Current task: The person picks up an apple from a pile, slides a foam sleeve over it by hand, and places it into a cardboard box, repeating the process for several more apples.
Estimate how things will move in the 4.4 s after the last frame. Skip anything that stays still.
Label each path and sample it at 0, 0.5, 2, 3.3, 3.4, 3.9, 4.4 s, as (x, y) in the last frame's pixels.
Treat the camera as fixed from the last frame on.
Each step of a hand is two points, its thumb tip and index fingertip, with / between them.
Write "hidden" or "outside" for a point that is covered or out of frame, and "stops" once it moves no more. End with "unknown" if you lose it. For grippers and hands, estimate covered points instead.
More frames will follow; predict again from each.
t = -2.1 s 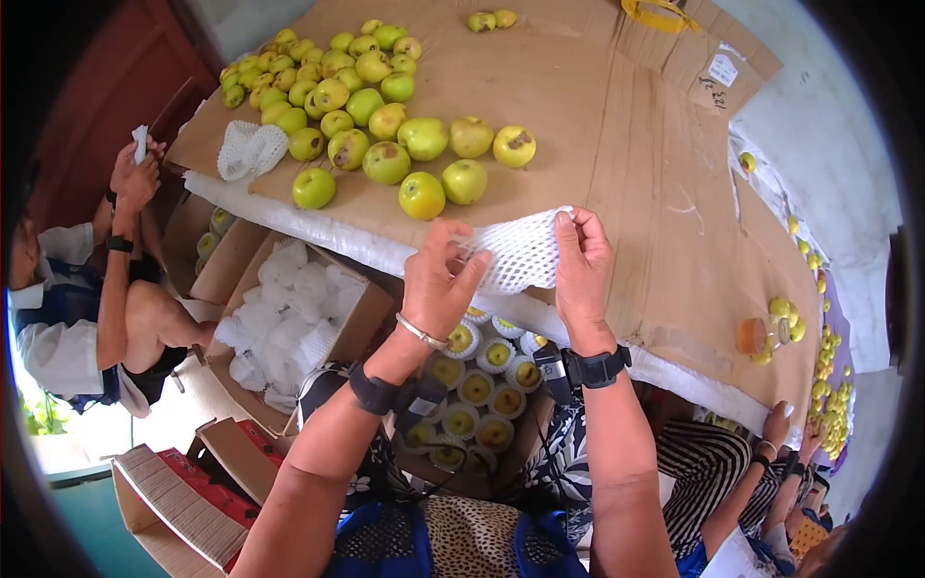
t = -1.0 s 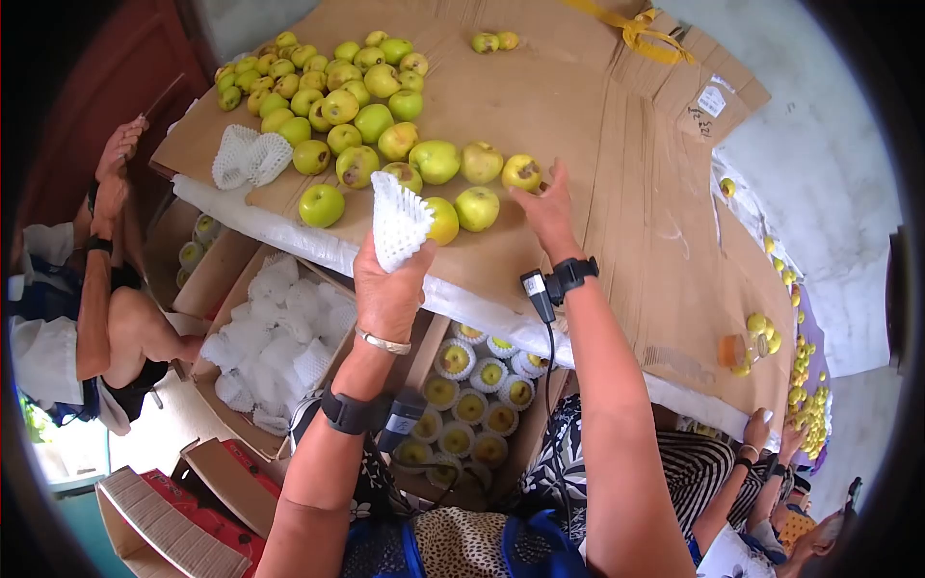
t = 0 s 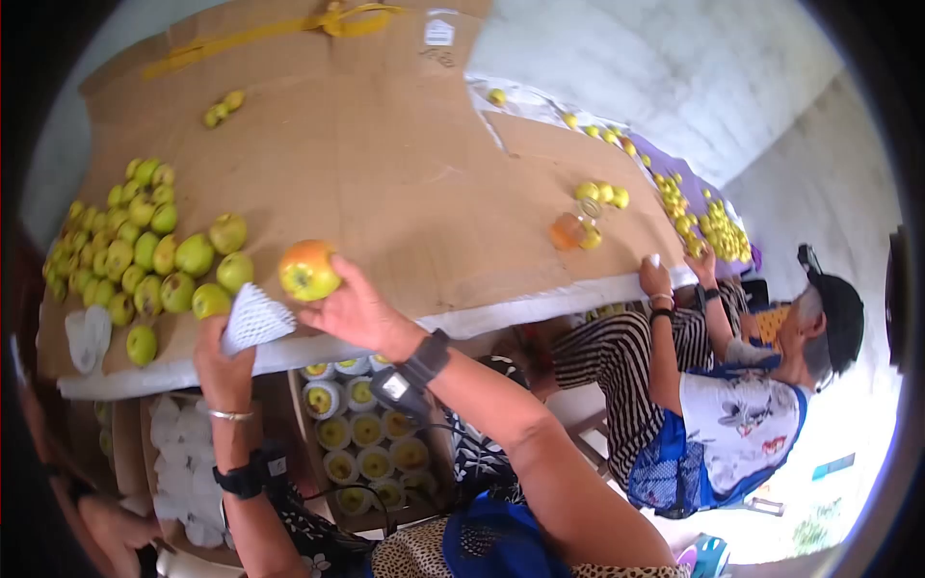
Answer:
yellow-red apple with brown blemishes: (309, 270) (308, 280) (287, 314) (298, 296) (279, 291) (270, 305) (254, 304)
white foam net sleeve: (256, 318) (254, 314) (261, 305) (283, 288) (278, 289) (267, 295) (258, 296)
left hand: (246, 344)/(233, 324) (259, 331)/(235, 289) (256, 315)/(253, 304) (285, 316)/(274, 305) (267, 310)/(257, 295) (295, 318)/(245, 279) (274, 318)/(242, 292)
right hand: (337, 257)/(299, 265) (321, 271)/(294, 267) (289, 314)/(275, 307) (291, 318)/(294, 255) (290, 319)/(294, 249) (303, 299)/(299, 284) (288, 326)/(282, 316)

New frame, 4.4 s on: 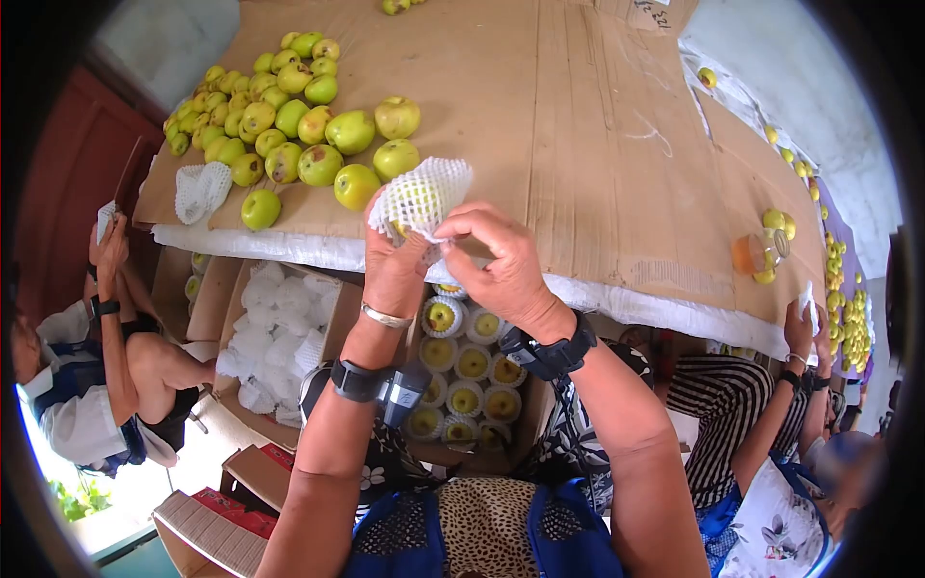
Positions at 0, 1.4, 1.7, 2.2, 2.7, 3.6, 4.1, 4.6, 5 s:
yellow-red apple with brown blemishes: (413, 207) (451, 194) (426, 230) (430, 246) (378, 228) (415, 237) (386, 252) (414, 258) (468, 272)
white foam net sleeve: (421, 198) (450, 195) (429, 232) (435, 249) (374, 231) (415, 233) (388, 247) (413, 253) (466, 267)
left hand: (433, 229)/(399, 186) (458, 259)/(453, 238) (353, 189)/(378, 160) (386, 199)/(418, 195) (335, 209)/(367, 181) (364, 223)/(403, 206) (359, 232)/(398, 215) (386, 239)/(425, 225) (423, 248)/(456, 233)
right hand: (449, 245)/(446, 232) (466, 219)/(460, 188) (443, 247)/(434, 213) (430, 254)/(420, 226) (487, 195)/(480, 176) (395, 277)/(426, 191) (400, 326)/(436, 207) (435, 315)/(475, 234) (482, 330)/(527, 247)

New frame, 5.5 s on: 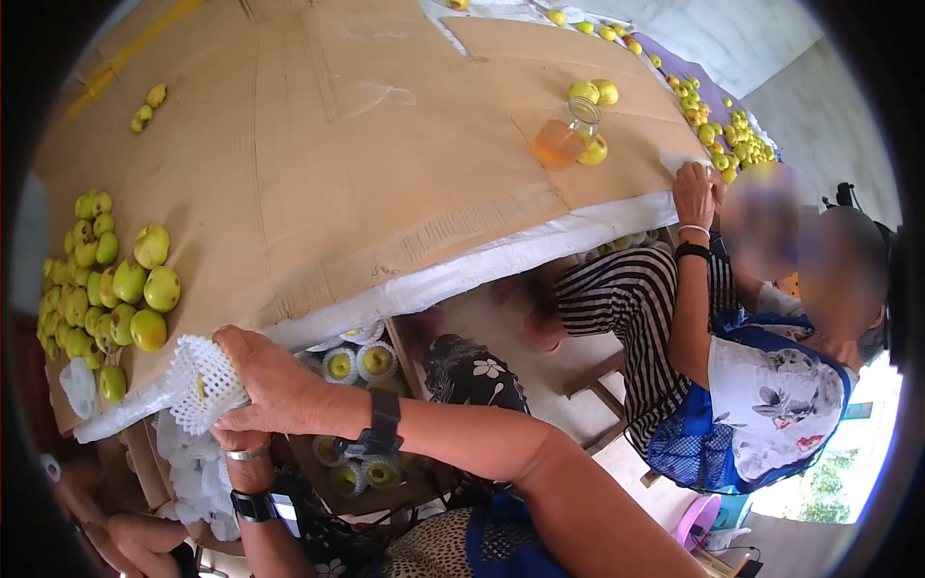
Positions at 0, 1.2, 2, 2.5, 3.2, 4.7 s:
yellow-red apple with brown blemishes: (208, 384) (192, 376) (182, 384) (199, 389) (215, 393) (198, 369)
white foam net sleeve: (205, 383) (188, 375) (184, 380) (201, 389) (212, 396) (200, 374)
left hand: (188, 373)/(209, 337) (175, 370)/(192, 335) (154, 378)/(172, 357) (178, 374)/(193, 361) (176, 386)/(195, 351) (164, 383)/(178, 349)
right hand: (228, 415)/(220, 344) (208, 415)/(207, 352) (199, 375)/(208, 367) (205, 415)/(178, 370) (209, 348)/(213, 342) (195, 417)/(185, 319)

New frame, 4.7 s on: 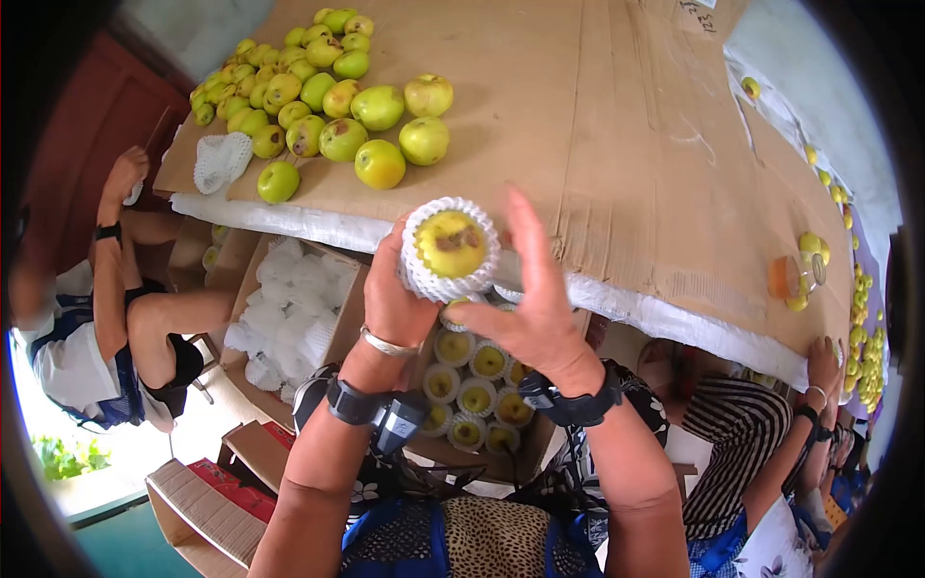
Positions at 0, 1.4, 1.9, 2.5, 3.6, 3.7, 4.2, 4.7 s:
yellow-red apple with brown blemishes: (451, 244) (519, 205) (519, 207) (519, 206) (517, 209) (517, 207) (519, 201) (516, 211)
white foam net sleeve: (449, 250) (519, 209) stops
left hand: (393, 228)/(434, 209) (490, 218)/(484, 183) (488, 226)/(484, 185) (496, 226)/(484, 181) (505, 231)/(484, 189) (506, 231)/(484, 187) (531, 214)/(520, 179) (523, 207)/(490, 155)
right hand: (457, 296)/(515, 196) (503, 247)/(569, 171) (509, 240)/(547, 183) (516, 237)/(564, 179) (521, 241)/(555, 187) (517, 244)/(556, 186) (516, 230)/(531, 170) (491, 246)/(543, 168)

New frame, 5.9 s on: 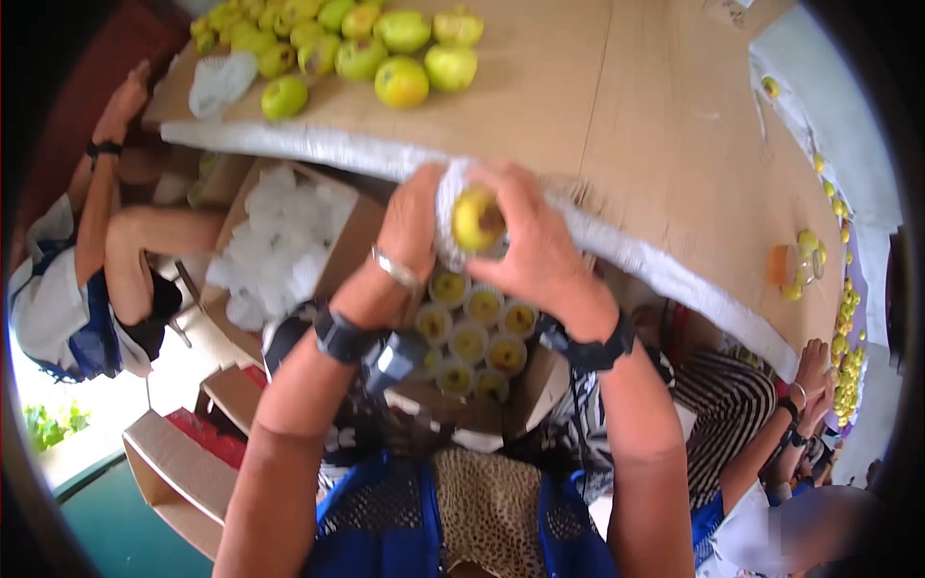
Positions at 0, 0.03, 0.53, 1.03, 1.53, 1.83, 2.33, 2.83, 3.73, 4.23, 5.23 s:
yellow-red apple with brown blemishes: (477, 218) (479, 213) (503, 231) (524, 275) (501, 259) stops
white foam net sleeve: (461, 217) (462, 214) (479, 229) (513, 276) (493, 262) (495, 259) (492, 262) stops
left hand: (449, 190)/(458, 170) (450, 192)/(459, 170) (462, 191)/(468, 198) (408, 147)/(428, 151) (403, 146)/(417, 145) (414, 152)/(426, 150) (429, 152)/(440, 152) (427, 146)/(438, 145) (427, 150)/(441, 148) (437, 150)/(452, 150) (430, 151)/(441, 149)
right hand: (471, 252)/(477, 169) (473, 251)/(477, 168) (481, 263)/(480, 198) (506, 293)/(520, 250) (486, 273)/(509, 237) (484, 273)/(513, 240) (484, 272)/(516, 239) (503, 206)/(517, 181) (502, 220)/(522, 203) (514, 214)/(523, 212) (524, 214)/(535, 199)

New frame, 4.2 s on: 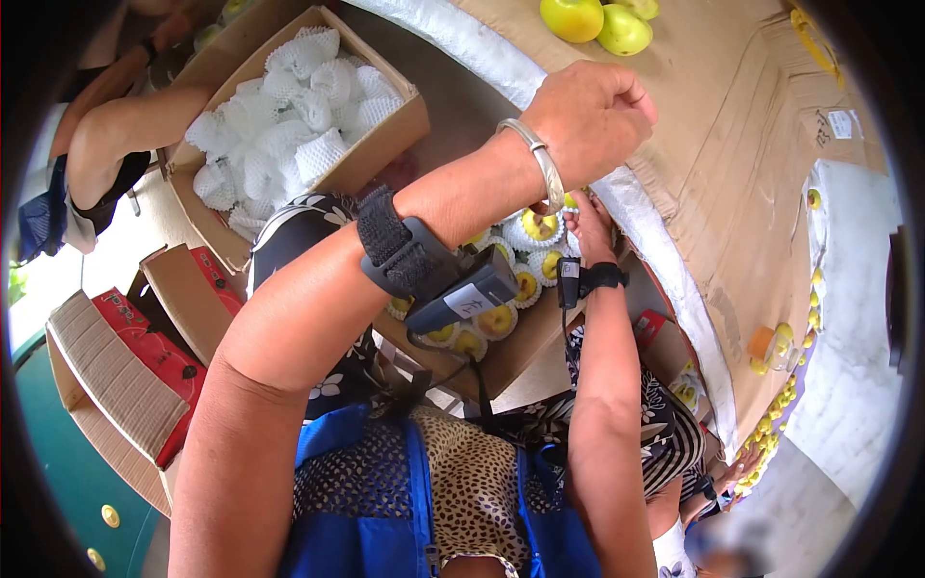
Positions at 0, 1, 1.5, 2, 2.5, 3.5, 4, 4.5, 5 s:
left hand: (637, 120)/(639, 126) (637, 118)/(637, 119) (627, 99)/(634, 108) (637, 110)/(637, 111) (644, 122)/(646, 132) (641, 115)/(649, 123) (637, 94)/(646, 96) (598, 33)/(597, 27) (618, 98)/(626, 91)
right hand: (572, 189)/(576, 189) (581, 194)/(595, 184) (547, 192)/(558, 177) (558, 188)/(564, 177) (533, 199)/(542, 189) (578, 242)/(583, 233) (586, 244)/(580, 240) (638, 245)/(620, 228) (768, 232)/(749, 247)

